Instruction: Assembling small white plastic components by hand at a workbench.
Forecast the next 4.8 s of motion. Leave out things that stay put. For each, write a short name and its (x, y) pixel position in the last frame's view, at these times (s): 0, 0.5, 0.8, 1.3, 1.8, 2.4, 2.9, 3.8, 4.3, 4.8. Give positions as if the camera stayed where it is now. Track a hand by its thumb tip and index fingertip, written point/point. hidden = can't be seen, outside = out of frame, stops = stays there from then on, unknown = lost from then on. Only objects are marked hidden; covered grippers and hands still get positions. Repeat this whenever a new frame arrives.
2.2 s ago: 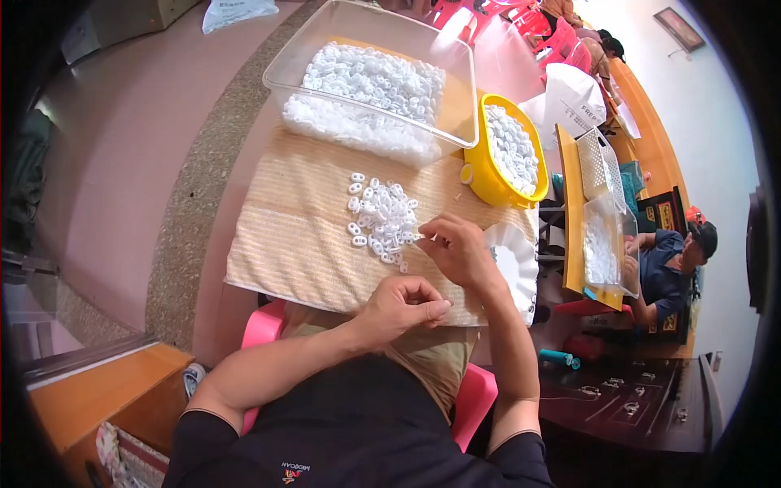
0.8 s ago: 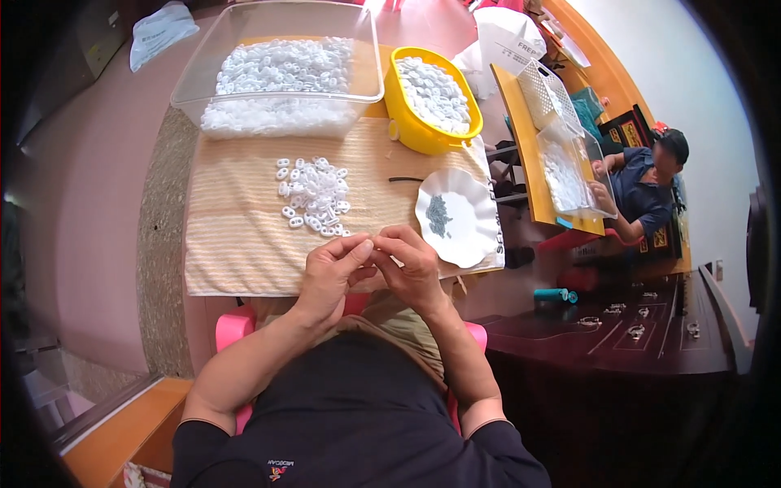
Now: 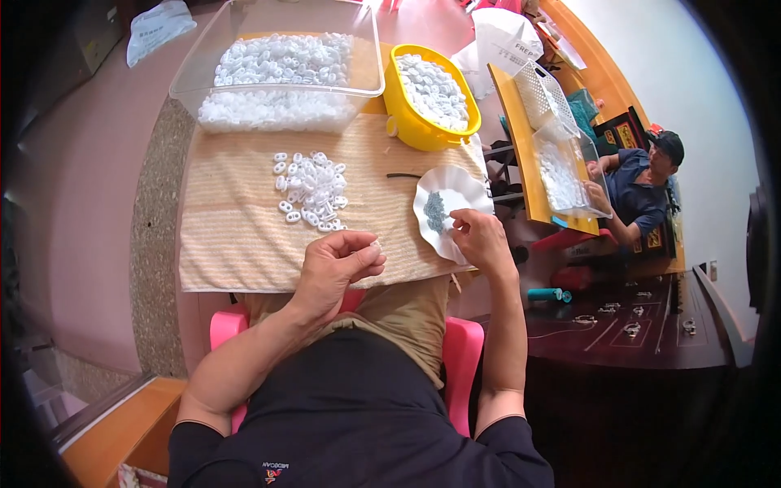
small translucent plastic insert: (376, 245) (376, 246) (376, 246) (387, 257) stops
left hand: (373, 249)/(374, 239) (372, 248)/(374, 241) (374, 249)/(375, 243) (383, 260)/(387, 252) (384, 254)/(392, 256) (381, 253)/(385, 256) (376, 248)/(379, 252) (379, 249)/(382, 254) (382, 253)/(387, 258) (376, 255)/(379, 248)
right hand: (458, 229)/(455, 215) (456, 231)/(454, 224) (461, 233)/(457, 225) (425, 244)/(424, 235) (393, 261)/(392, 253) (391, 250)/(392, 249) (388, 250)/(390, 246) (461, 237)/(460, 231) (392, 258)/(387, 249) (392, 253)/(389, 251)

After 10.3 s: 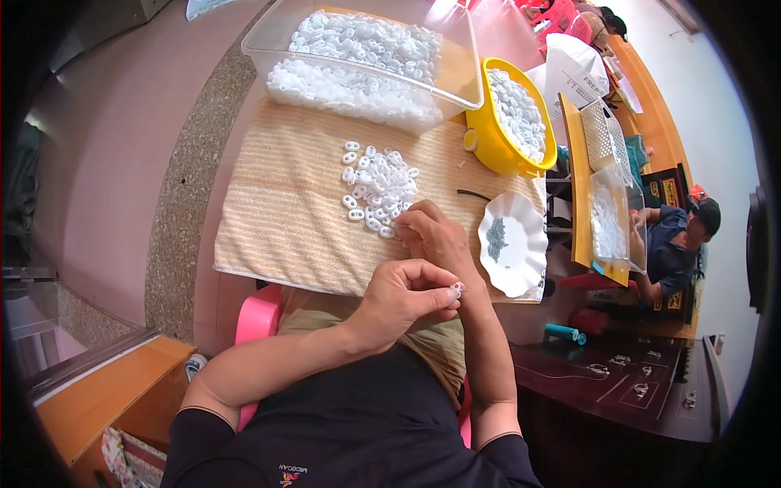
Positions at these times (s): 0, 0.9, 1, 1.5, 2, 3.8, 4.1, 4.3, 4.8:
small translucent plastic insert: (456, 290) (455, 287) (455, 288) (453, 287) (444, 272) (428, 260) stops
white oval two-hole plastic shell: hidden (426, 231) (427, 230) (428, 236) (442, 235) (443, 256) stops
left hand: (455, 294)/(456, 285) (449, 291)/(453, 283) (450, 292)/(453, 284) (449, 291)/(452, 281) (440, 273)/(443, 267) (427, 260)/(426, 254) unknown
right hand: (414, 236)/(408, 224) (437, 237)/(438, 227) (436, 237)/(436, 227) (434, 242)/(434, 232) (442, 244)/(441, 230) (443, 267)/(440, 245) stops

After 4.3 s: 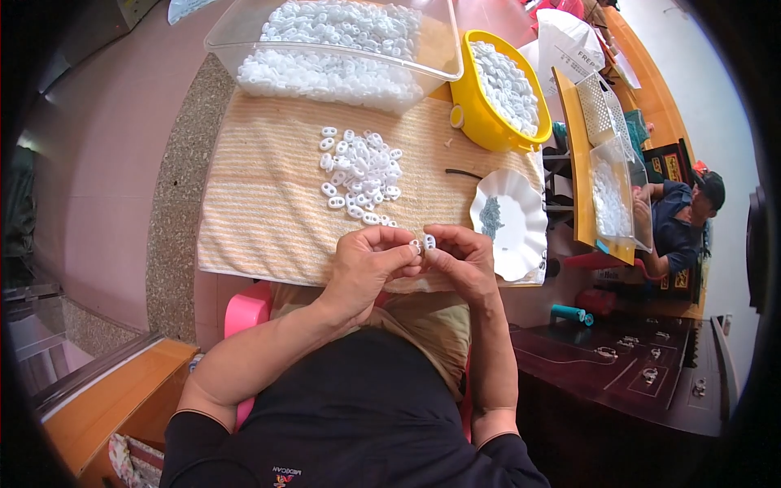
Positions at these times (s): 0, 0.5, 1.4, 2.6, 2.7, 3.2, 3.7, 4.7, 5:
white oval two-hole plastic shell: (430, 242) (427, 243) (428, 247) (424, 259) (424, 261) (417, 263) (453, 232) hidden hidden
left hand: (413, 246)/(413, 238) (413, 247)/(414, 239) (416, 248)/(416, 242) (416, 258)/(406, 259) (417, 259)/(408, 262) (413, 261)/(403, 263) (423, 253)/(419, 255) (450, 316)/(445, 314) (453, 317)/(447, 315)
right hand: (431, 252)/(426, 230) (427, 254)/(424, 230) (428, 258)/(424, 233) (427, 271)/(421, 246) (426, 273)/(420, 248) (413, 276)/(409, 254) (448, 239)/(449, 231) (419, 230)/(417, 215) (404, 233)/(404, 222)

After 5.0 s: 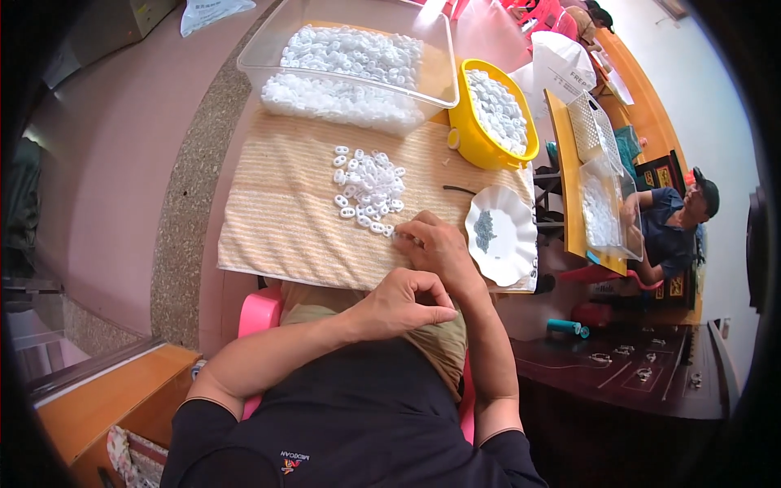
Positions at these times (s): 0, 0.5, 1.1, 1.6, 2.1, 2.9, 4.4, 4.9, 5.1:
small translucent plastic insert: (398, 233) (414, 237) (429, 249) (425, 249) (430, 259) (426, 259) (429, 264) stops
left hand: (450, 314)/(445, 312) (415, 242)/(410, 235) (422, 253)/(423, 255) (422, 252)/(417, 250) (426, 258)/(421, 259) (422, 257)/(422, 255) (426, 268)/(430, 260) stops
right hand: (406, 242)/(406, 232) (420, 246)/(417, 237) (429, 255)/(426, 245) (426, 271)/(421, 248) (506, 261)/(508, 248) (501, 260)/(500, 255) (438, 267)/(434, 263) stops

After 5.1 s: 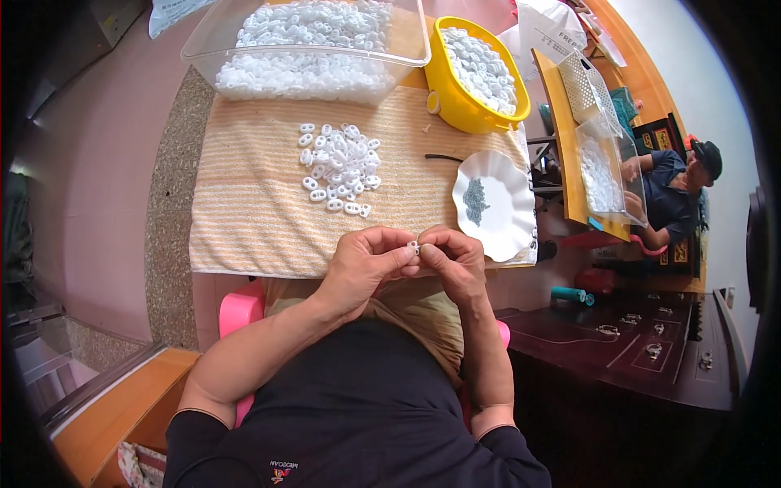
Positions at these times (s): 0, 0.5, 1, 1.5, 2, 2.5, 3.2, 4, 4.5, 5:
small translucent plastic insert: (414, 246) (411, 248) (413, 249) (414, 247) (412, 243) (434, 265) (434, 267) (430, 261) (418, 245) (401, 230)
white oval two-hole plastic shell: (353, 209) (353, 209) (353, 209) (353, 209) (353, 209) (353, 209) (349, 210) hidden hidden (411, 218)
left hand: (411, 248)/(416, 240) (409, 252)/(413, 243) (412, 254)/(416, 244) (412, 249)/(417, 242) (408, 247)/(412, 237) (428, 269)/(436, 259) (431, 273)/(435, 262) (425, 265)/(432, 254) (415, 250)/(418, 238) (398, 231)/(400, 224)
right hand: (424, 248)/(421, 244) (420, 249)/(416, 249) (420, 249)/(416, 250) (425, 244)/(418, 245) (431, 243)/(424, 233) (402, 244)/(396, 221) (362, 219)/(368, 211) (416, 219)/(411, 203) (415, 231)/(400, 202) (414, 229)/(412, 208)

